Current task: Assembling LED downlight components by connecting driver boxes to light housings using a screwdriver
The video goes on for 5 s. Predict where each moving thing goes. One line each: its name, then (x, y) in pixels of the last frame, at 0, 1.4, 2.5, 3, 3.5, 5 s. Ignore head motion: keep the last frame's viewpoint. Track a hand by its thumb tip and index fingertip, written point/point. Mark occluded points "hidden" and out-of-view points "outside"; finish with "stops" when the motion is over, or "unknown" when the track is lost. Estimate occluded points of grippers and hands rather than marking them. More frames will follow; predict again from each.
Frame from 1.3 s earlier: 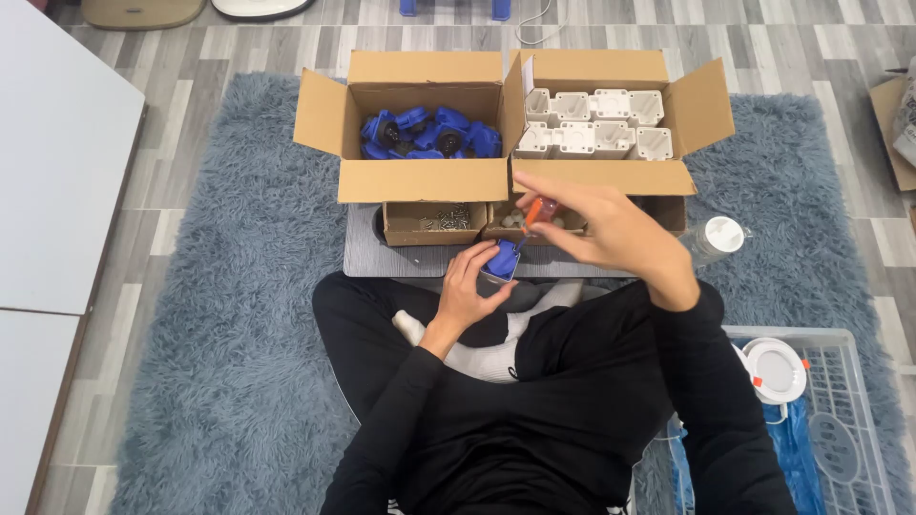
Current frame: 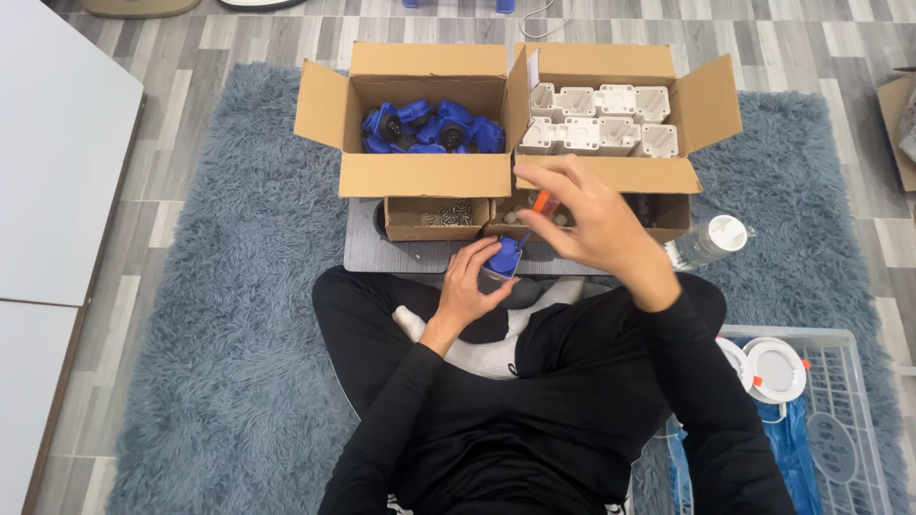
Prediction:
orange-handled screwdriver: (538, 212) (552, 211) (513, 214) (544, 213) (551, 211) (573, 238)
left hand: (516, 276)/(501, 242) (519, 277)/(501, 243) (503, 276)/(496, 238) (468, 230)/(455, 205) (455, 216)/(457, 207) (466, 269)/(469, 261)
right hand: (520, 215)/(512, 167) (543, 207)/(563, 160) (512, 217)/(530, 194) (563, 212)/(592, 191) (573, 208)/(604, 189) (599, 236)/(628, 204)

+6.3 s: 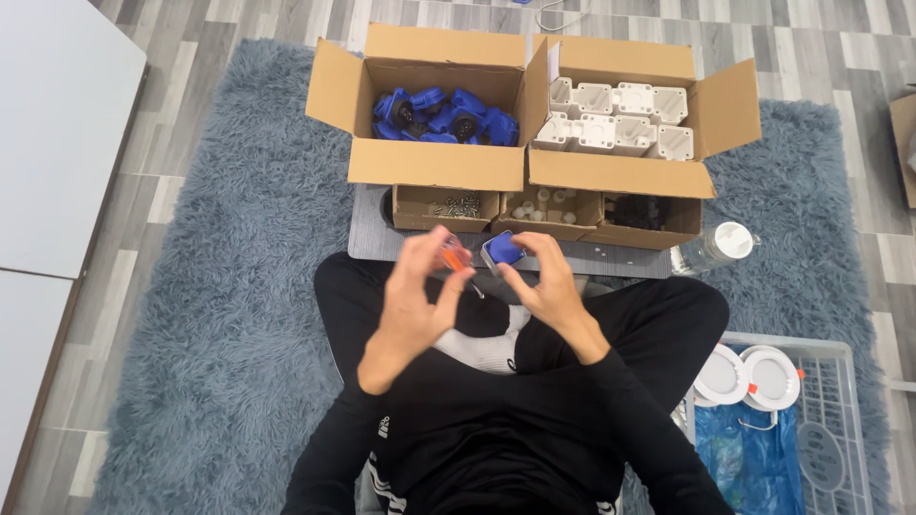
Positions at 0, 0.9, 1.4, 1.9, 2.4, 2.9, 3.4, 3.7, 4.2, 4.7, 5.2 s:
orange-handled screwdriver: (458, 263) (440, 193) (471, 186) (487, 184) (489, 192) (492, 193) (493, 195) (490, 198) stops
left hand: (468, 267)/(447, 220) (453, 196)/(405, 152) (483, 194)/(456, 146) (498, 187)/(495, 154) (496, 194)/(502, 160) (498, 197)/(503, 162) (501, 200)/(504, 166) (508, 206)/(508, 169) stops
right hand: (500, 266)/(514, 236) (488, 254)/(497, 238) stops

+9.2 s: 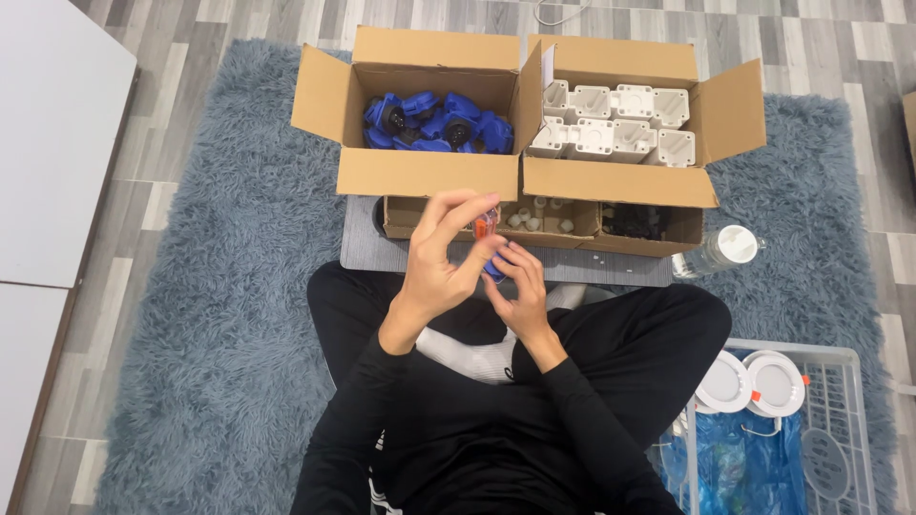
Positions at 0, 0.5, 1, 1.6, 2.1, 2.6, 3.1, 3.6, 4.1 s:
orange-handled screwdriver: (484, 227) (483, 228) (483, 231) (385, 203) (382, 201) (370, 216) (373, 299) (379, 311) (389, 308)
small metal screw: hidden hidden hidden hidden hidden (437, 198) (498, 305) (493, 317) (497, 315)
left hand: (503, 237)/(499, 195) (506, 235)/(501, 194) (505, 242)/(496, 195) (409, 207)/(337, 172) (395, 203)/(346, 182) (385, 219)/(318, 211) (366, 300)/(271, 275) (369, 311)/(286, 285) (386, 307)/(302, 278)
right hand: (482, 272)/(494, 256) (482, 272)/(493, 257) (482, 273)/(493, 260) (480, 272)/(491, 257) (478, 271)/(489, 256) (481, 274)/(490, 259) (507, 312)/(495, 277) (499, 318)/(493, 306) (499, 318)/(499, 308)

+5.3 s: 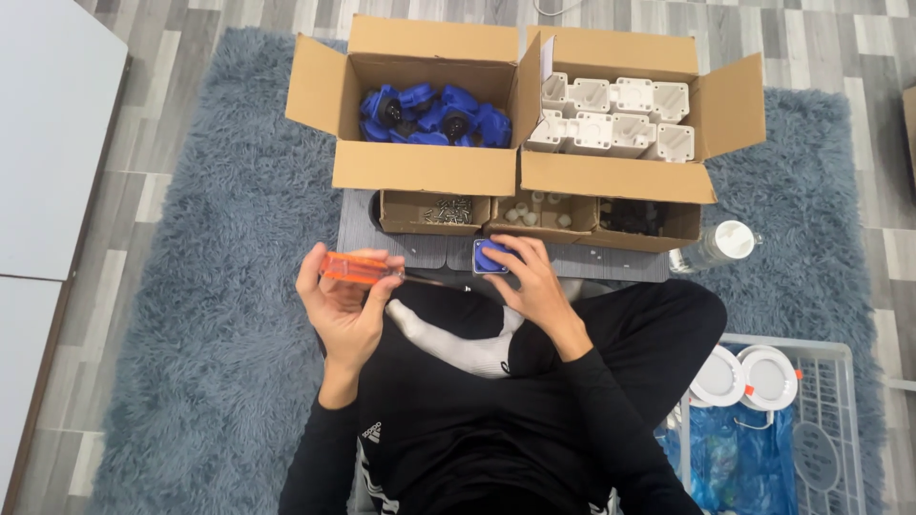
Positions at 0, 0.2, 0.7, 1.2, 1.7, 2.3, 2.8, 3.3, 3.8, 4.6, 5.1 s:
orange-handled screwdriver: (384, 273) (391, 252) (430, 228) (477, 228) (471, 228) (470, 233) (473, 233) (470, 230) (467, 230) (470, 234) (472, 236)
left hand: (397, 279)/(313, 240) (406, 255)/(331, 217) (451, 238)/(399, 184) (489, 237)/(488, 202) (480, 234)/(483, 198) (474, 236)/(483, 199) (485, 243)/(487, 206) (482, 239)/(481, 201) (490, 241)/(475, 200) (480, 244)/(482, 208) (476, 240)/(490, 208)

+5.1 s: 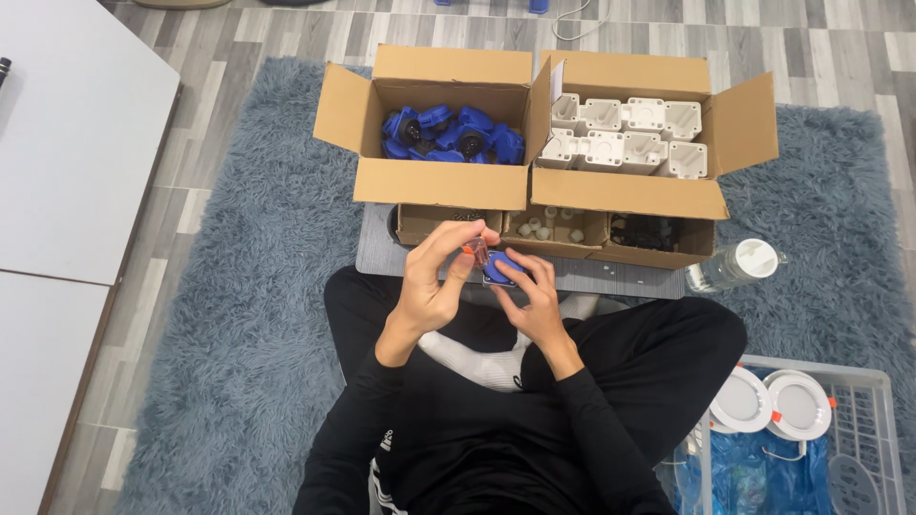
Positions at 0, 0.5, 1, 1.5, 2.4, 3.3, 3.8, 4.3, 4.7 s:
left hand: (478, 255)/(490, 224) (478, 253)/(487, 221) (490, 262)/(486, 223) (481, 255)/(486, 220) (483, 253)/(488, 218) (488, 254)/(486, 216) (488, 250)/(487, 212) (497, 257)/(489, 219) (499, 263)/(498, 226)

